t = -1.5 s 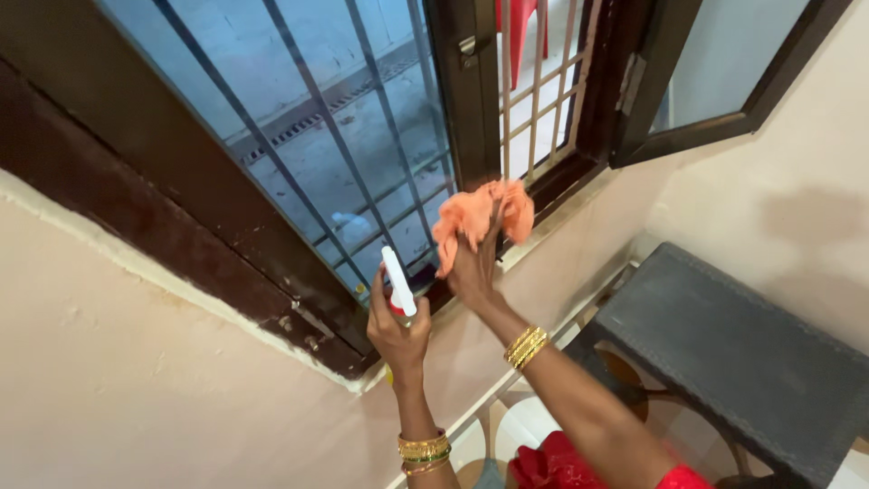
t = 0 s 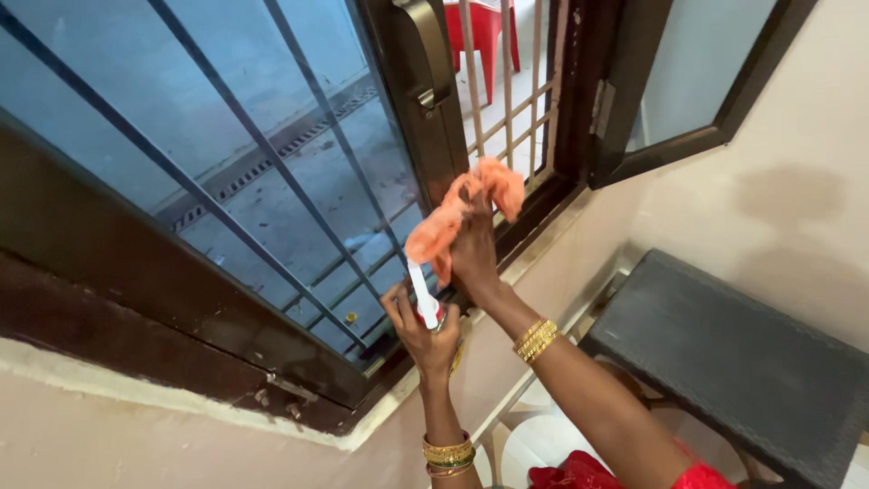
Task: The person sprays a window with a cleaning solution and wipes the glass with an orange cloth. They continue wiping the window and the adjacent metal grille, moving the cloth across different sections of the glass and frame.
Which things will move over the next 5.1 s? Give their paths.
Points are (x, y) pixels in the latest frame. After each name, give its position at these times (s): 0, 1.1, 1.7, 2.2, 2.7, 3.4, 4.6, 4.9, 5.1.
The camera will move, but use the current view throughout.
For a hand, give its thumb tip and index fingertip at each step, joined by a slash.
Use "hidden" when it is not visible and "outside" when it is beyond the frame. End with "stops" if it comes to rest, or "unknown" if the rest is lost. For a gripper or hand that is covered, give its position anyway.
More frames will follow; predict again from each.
orange cloth: (462, 208) (473, 247) (465, 237) (450, 182) (452, 240) (441, 277) (453, 267) (394, 188) (322, 214)
spray bottle with white nozzle: (430, 311) (430, 307) (430, 326) (419, 318) (418, 321) (401, 343) (418, 328) (408, 376) (381, 389)
left hand: (447, 304)/(412, 277) (447, 302)/(416, 277) (444, 320)/(417, 291) (430, 309)/(405, 275) (432, 311)/(401, 279) (421, 322)/(383, 304) (432, 313)/(391, 298) (419, 356)/(380, 339) (394, 368)/(343, 359)
right hand: (424, 239)/(457, 184) (433, 275)/(454, 226) (430, 269)/(444, 223) (417, 237)/(428, 185) (431, 266)/(426, 230) (422, 297)/(437, 254) (437, 291)/(431, 257) (375, 248)/(371, 189) (296, 257)/(272, 206)

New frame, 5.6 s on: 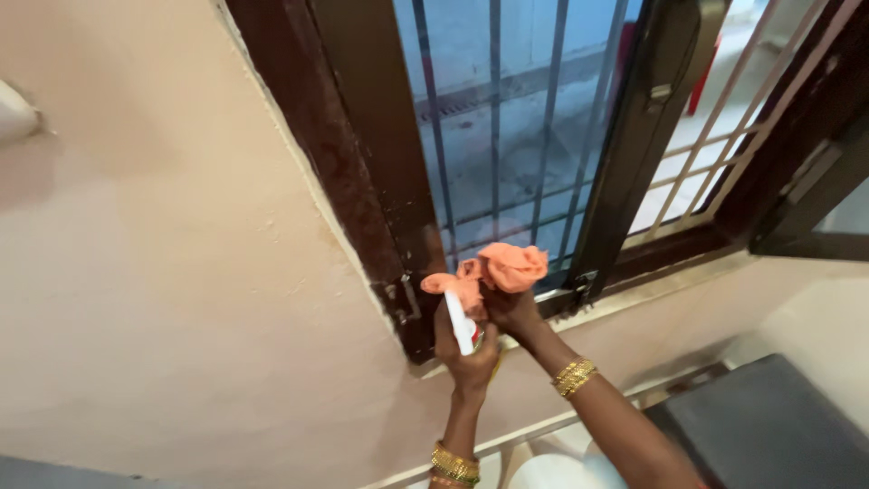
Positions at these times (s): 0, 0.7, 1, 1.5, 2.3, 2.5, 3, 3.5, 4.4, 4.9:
orange cloth: (492, 272) (551, 165) (541, 281) (519, 289) (549, 132) (567, 192) (546, 253) (462, 216) (384, 227) (420, 319)
spray bottle with white nozzle: (466, 337) (483, 313) (480, 312) (470, 315) (476, 328) (473, 326) (486, 315) (484, 331) (449, 378) (439, 387)
left hand: (487, 318)/(456, 296) (496, 309)/(470, 274) (496, 306)/(469, 277) (491, 307)/(458, 280) (492, 316)/(464, 286) (489, 317)/(460, 286) (494, 308)/(468, 280) (488, 320)/(468, 304) (457, 356)/(417, 343) (447, 368)/(407, 356)
right hand: (476, 301)/(477, 278) (501, 222)/(527, 190) (508, 276)/(541, 249) (509, 307)/(530, 271) (539, 162)/(570, 115) (524, 205)/(560, 165) (522, 271)/(549, 234) (453, 240)/(441, 209) (402, 263)/(381, 239) (444, 343)/(426, 330)

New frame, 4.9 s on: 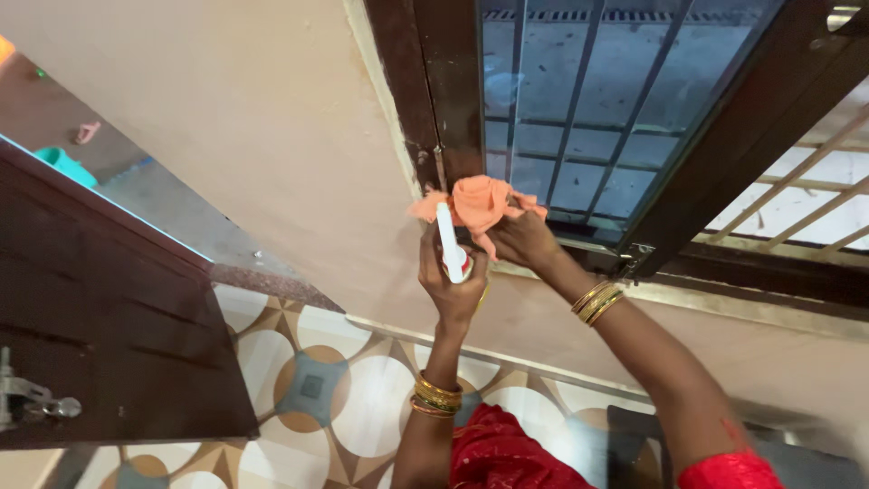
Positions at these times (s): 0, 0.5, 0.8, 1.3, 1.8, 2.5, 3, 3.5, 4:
orange cloth: (478, 206) (480, 99) (462, 129) (490, 206) (582, 36) (597, 125) (637, 183) (659, 138) (553, 166)
spray bottle with white nozzle: (456, 259) (455, 261) (452, 252) (455, 253) (494, 228) (512, 218) (518, 219) (514, 220) (517, 237)
left hand: (472, 249)/(441, 218) (474, 252)/(442, 219) (470, 249)/(439, 214) (471, 251)/(445, 213) (513, 227)/(490, 186) (527, 214)/(509, 174) (533, 223)/(517, 177) (530, 225)/(514, 177) (535, 233)/(519, 191)
right hand: (487, 239)/(477, 220) (498, 151)/(482, 131) (489, 176)/(467, 157) (502, 240)/(483, 216) (533, 87)/(548, 35) (581, 109)/(599, 60) (591, 171)/(630, 146) (575, 139)/(608, 104) (531, 179)/(533, 150)

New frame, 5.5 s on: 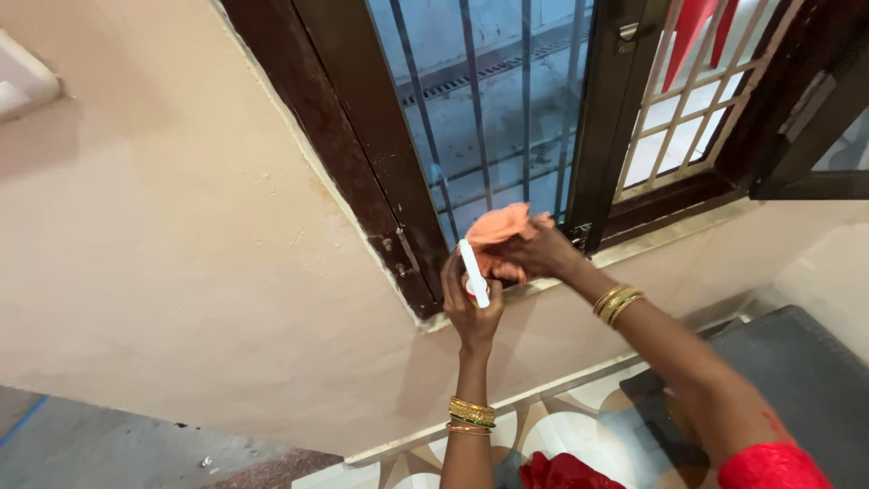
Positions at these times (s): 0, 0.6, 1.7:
orange cloth: (502, 234) (539, 178) (452, 205)
spray bottle with white nozzle: (477, 285) (474, 283) (464, 305)
left hand: (489, 279)/(457, 251) (484, 277)/(455, 246) (477, 296)/(445, 269)
right hand: (509, 268)/(486, 249) (500, 196)/(532, 159) (431, 242)/(428, 206)

